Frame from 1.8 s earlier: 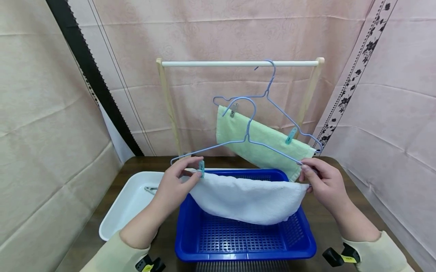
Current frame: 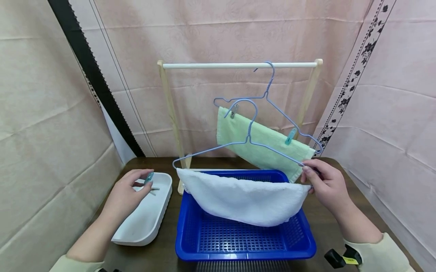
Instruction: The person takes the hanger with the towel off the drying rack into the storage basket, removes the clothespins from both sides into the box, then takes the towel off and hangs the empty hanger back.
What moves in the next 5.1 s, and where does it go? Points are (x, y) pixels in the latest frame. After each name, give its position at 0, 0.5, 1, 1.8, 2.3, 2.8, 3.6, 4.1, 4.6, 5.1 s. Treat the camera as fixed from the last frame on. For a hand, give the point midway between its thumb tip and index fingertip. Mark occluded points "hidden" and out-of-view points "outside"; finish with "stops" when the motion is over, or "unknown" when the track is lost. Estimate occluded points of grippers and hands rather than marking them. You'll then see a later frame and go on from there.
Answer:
teal clothespin: (149, 178) (146, 184) (147, 193) hidden hidden hidden (152, 197) (143, 201) stops
left hand: (150, 177) (151, 184) (150, 192) (147, 200) (148, 201) (149, 200) (149, 200) (146, 197) (144, 193) (151, 190)

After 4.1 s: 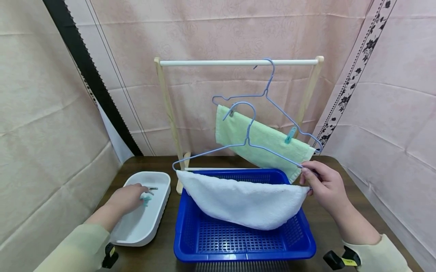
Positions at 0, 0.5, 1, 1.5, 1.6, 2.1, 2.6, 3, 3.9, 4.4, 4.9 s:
left hand: (144, 198) (141, 193) (148, 190) (159, 182) (161, 180) (167, 173) (174, 173) (175, 172) (175, 173) (178, 174) (180, 174)

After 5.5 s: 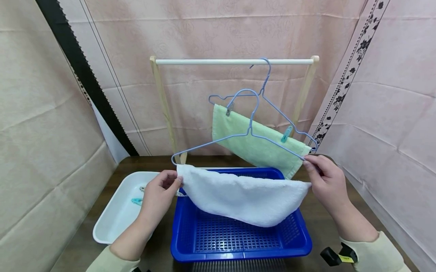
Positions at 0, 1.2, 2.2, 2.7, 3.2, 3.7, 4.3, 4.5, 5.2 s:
left hand: (180, 177) (187, 186) (195, 194) (199, 196) (200, 199) (205, 204) (207, 208) stops

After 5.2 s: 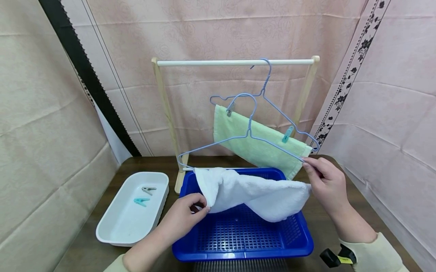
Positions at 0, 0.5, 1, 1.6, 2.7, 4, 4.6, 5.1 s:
left hand: (207, 209) (201, 203) (192, 194) (187, 178) (190, 179) (193, 192) (197, 199) (199, 203)

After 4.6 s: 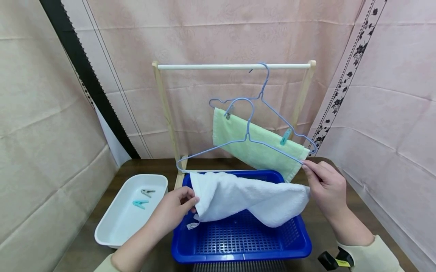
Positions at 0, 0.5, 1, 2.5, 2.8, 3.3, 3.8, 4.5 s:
left hand: (196, 201) (198, 205) (202, 208) (198, 203) (194, 197) (190, 180) (189, 174) (191, 183)

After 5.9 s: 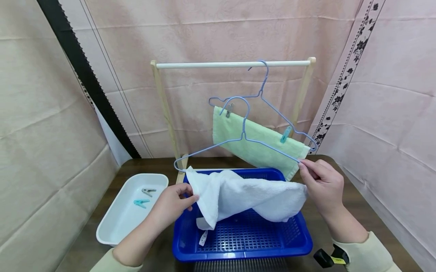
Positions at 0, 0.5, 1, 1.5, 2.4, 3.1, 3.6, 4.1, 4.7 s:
left hand: (196, 197) (199, 202) (201, 207) (202, 210) (200, 211) (194, 197) (189, 182) (192, 171) (197, 176)

